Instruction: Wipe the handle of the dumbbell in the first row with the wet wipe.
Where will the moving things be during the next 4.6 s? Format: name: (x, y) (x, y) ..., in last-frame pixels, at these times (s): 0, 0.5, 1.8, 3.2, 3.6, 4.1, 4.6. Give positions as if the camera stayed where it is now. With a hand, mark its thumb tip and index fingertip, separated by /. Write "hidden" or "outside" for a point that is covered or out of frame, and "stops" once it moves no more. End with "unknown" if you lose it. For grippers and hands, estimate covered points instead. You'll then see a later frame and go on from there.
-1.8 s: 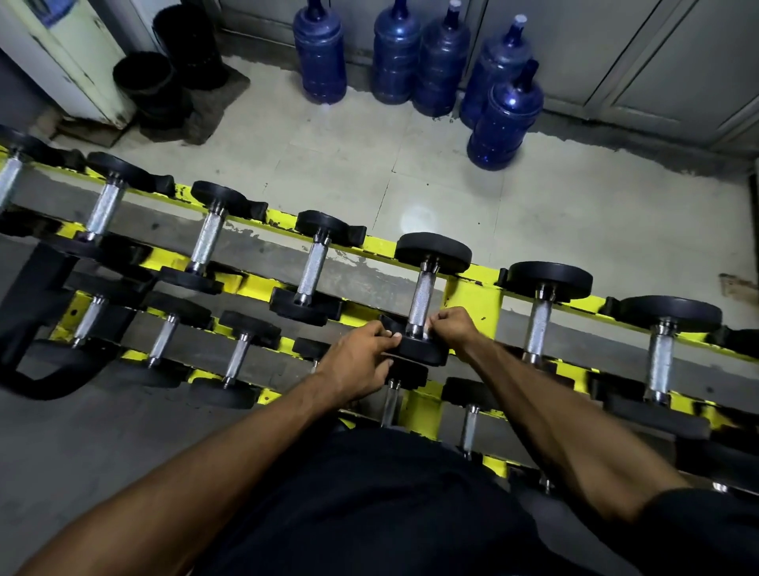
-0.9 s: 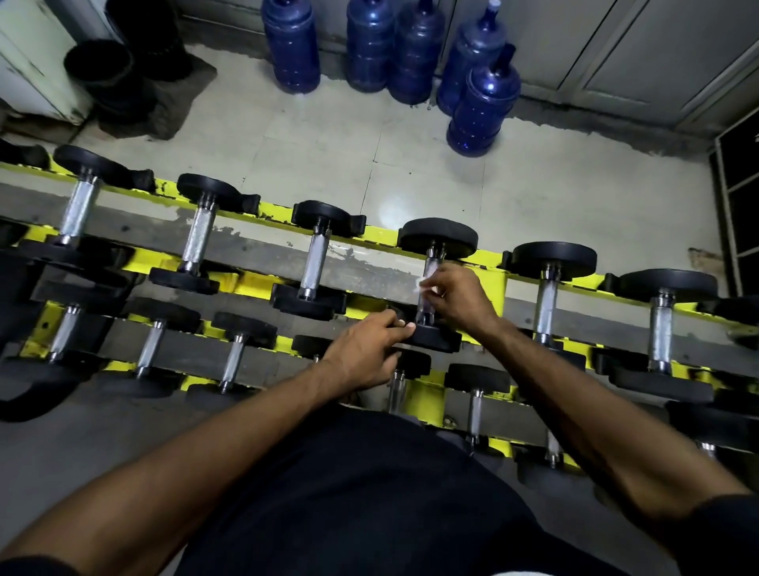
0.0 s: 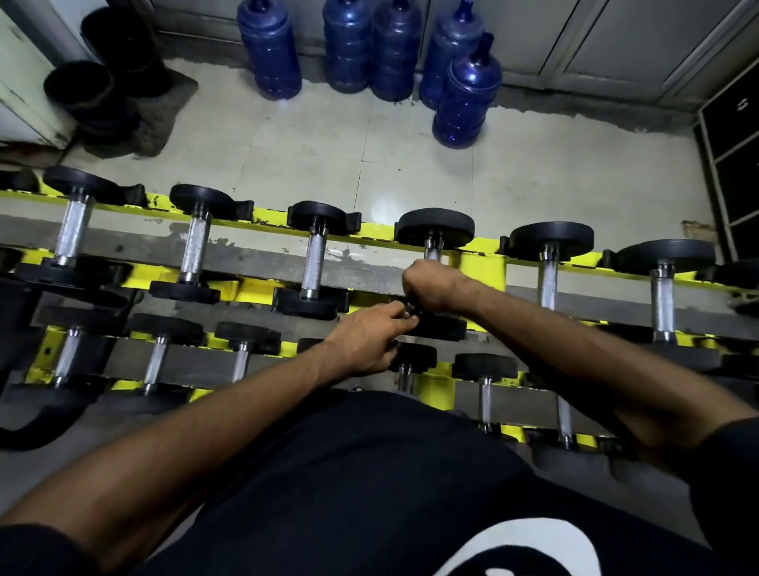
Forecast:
small white wet wipe: (426, 289) (439, 278) hidden (445, 271) (440, 264) (433, 270) (426, 276)
left hand: (399, 341)/(420, 313) (412, 333)/(421, 309) (418, 327)/(415, 316) (416, 328)/(413, 315) (413, 331)/(411, 318) (418, 327)/(410, 320) (419, 327)/(413, 316)
right hand: (416, 296)/(419, 296) (438, 286)/(443, 281) (427, 293)/(422, 290) (442, 271)/(448, 262) (436, 271)/(441, 264) (427, 265)/(425, 266) (429, 284)/(429, 277)

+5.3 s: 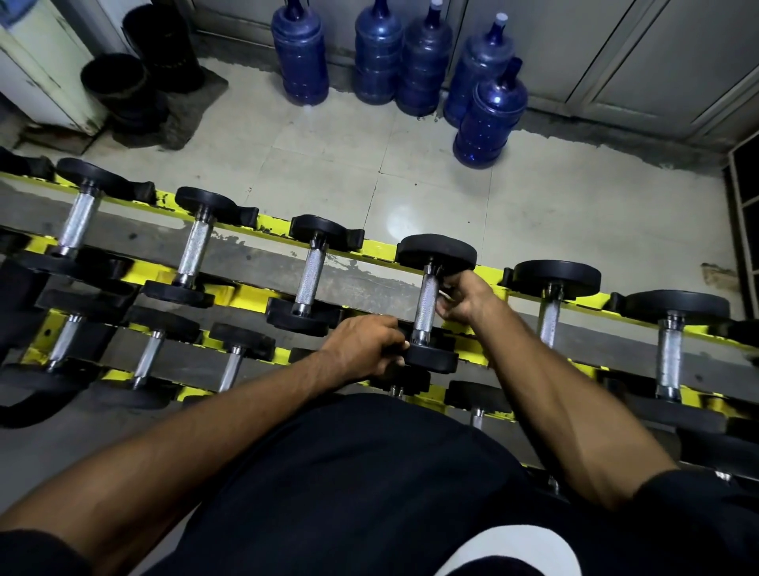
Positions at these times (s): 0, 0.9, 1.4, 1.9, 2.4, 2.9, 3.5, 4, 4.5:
small white wet wipe: (445, 293) (426, 305) (414, 312) (442, 307) (441, 300) (430, 286) (430, 306) (430, 323) (437, 322)
right hand: (442, 285)/(442, 279) (417, 294)/(414, 295) (421, 319)/(423, 318) (442, 306)/(445, 301) (439, 304)/(439, 296) (430, 298)/(435, 287) (413, 295)/(414, 297) (440, 334)/(439, 332) (442, 328)/(440, 319)

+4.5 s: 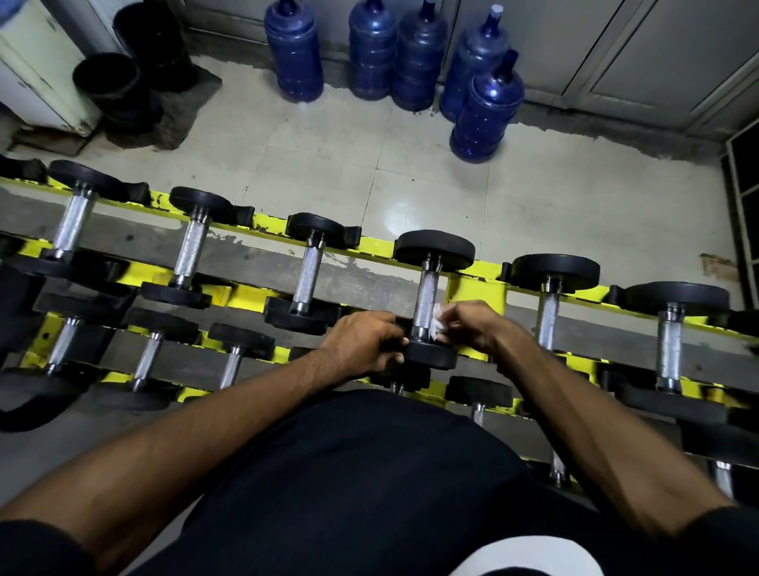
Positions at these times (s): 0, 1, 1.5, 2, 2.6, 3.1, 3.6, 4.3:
small white wet wipe: (436, 318) (429, 318) (426, 317) (434, 329) (421, 322) (409, 316) hidden hidden
right hand: (441, 324)/(439, 316) (425, 285)/(418, 286) (433, 328)/(439, 328) (439, 341)/(434, 331) (405, 322)/(409, 322) (410, 320)/(402, 308) (414, 325)/(416, 319) (438, 289)/(435, 283)

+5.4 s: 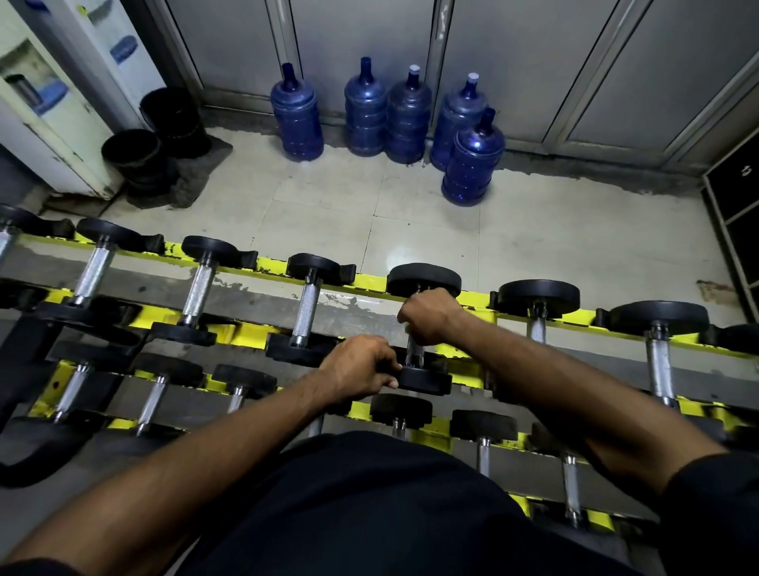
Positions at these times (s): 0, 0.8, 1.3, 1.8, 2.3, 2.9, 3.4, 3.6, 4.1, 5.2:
small white wet wipe: hidden (429, 351) (416, 336) (407, 324) (413, 325) (418, 327) (430, 335) (429, 334) (447, 335) (545, 375)
left hand: (398, 385)/(398, 370) (398, 386)/(397, 370) (411, 341)/(412, 329) (396, 334)/(399, 325) (398, 373)/(409, 364) (389, 378)/(403, 366) (387, 375)/(401, 363) (388, 375)/(398, 367) (429, 347)/(430, 319) (535, 407)/(539, 383)
right hand: (413, 321)/(413, 323) (427, 356)/(431, 353) (419, 339)/(417, 328) (416, 320)/(412, 310) (403, 331)/(404, 323) (421, 333)/(425, 336) (432, 345)/(425, 345) (424, 339)/(425, 336) (449, 338)/(451, 331) (550, 381)/(549, 371)

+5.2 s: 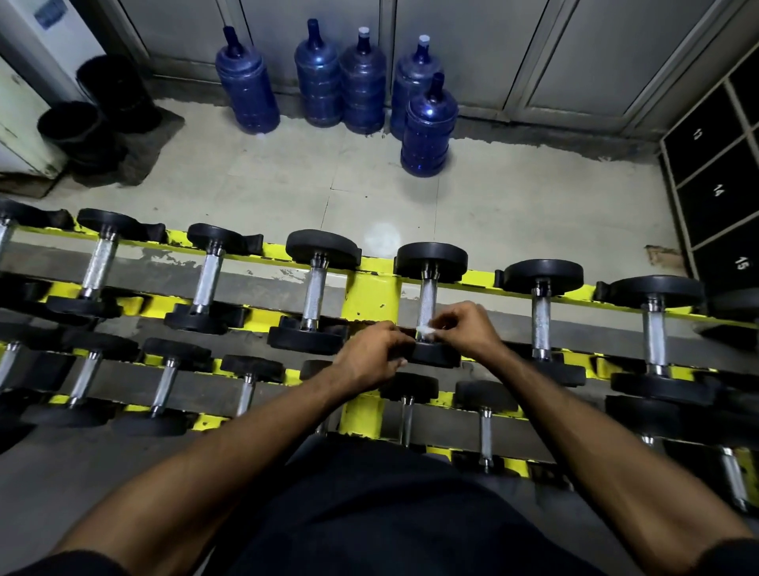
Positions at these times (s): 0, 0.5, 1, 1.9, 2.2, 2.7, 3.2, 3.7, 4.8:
small white wet wipe: (426, 331) (431, 332) (436, 333) (427, 297) (429, 307) (433, 323) (437, 327) (423, 324) (436, 324)
right hand: (430, 337)/(430, 328) (406, 328)/(409, 326) (442, 339)/(436, 339) (427, 305)/(423, 298) (418, 312)/(412, 306) (440, 327)/(444, 328) (444, 327)/(436, 322) (429, 330)/(424, 322) (442, 335)/(426, 325)

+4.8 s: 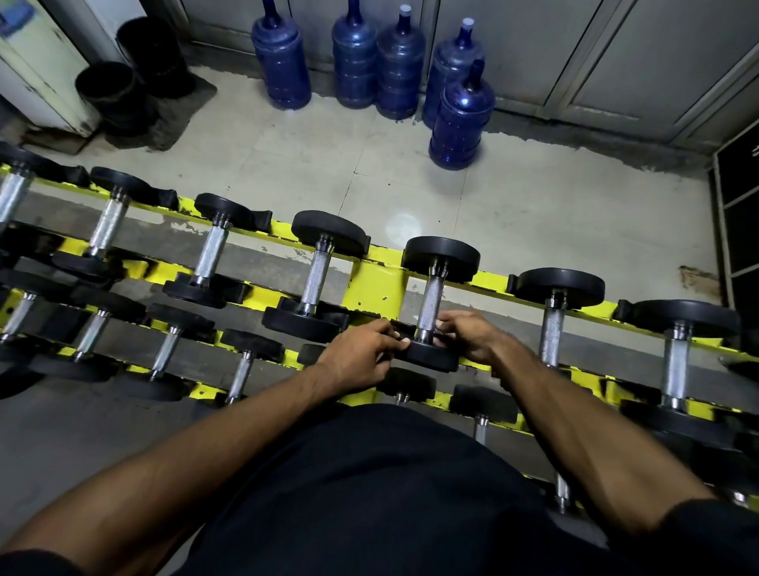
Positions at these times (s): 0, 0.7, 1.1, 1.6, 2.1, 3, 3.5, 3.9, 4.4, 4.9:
small white wet wipe: (438, 324) (429, 316) (423, 311) (426, 309) (433, 308) (443, 308) (441, 316) (436, 306) (435, 297) (434, 289)
right hand: (443, 336)/(428, 324) (416, 310)/(417, 308) (434, 325)/(435, 323) (430, 315)/(432, 316) (432, 297)/(431, 287) (441, 311)/(443, 300) (445, 325)/(440, 314) (436, 308)/(438, 304) (427, 289)/(421, 287) (433, 296)/(436, 295)

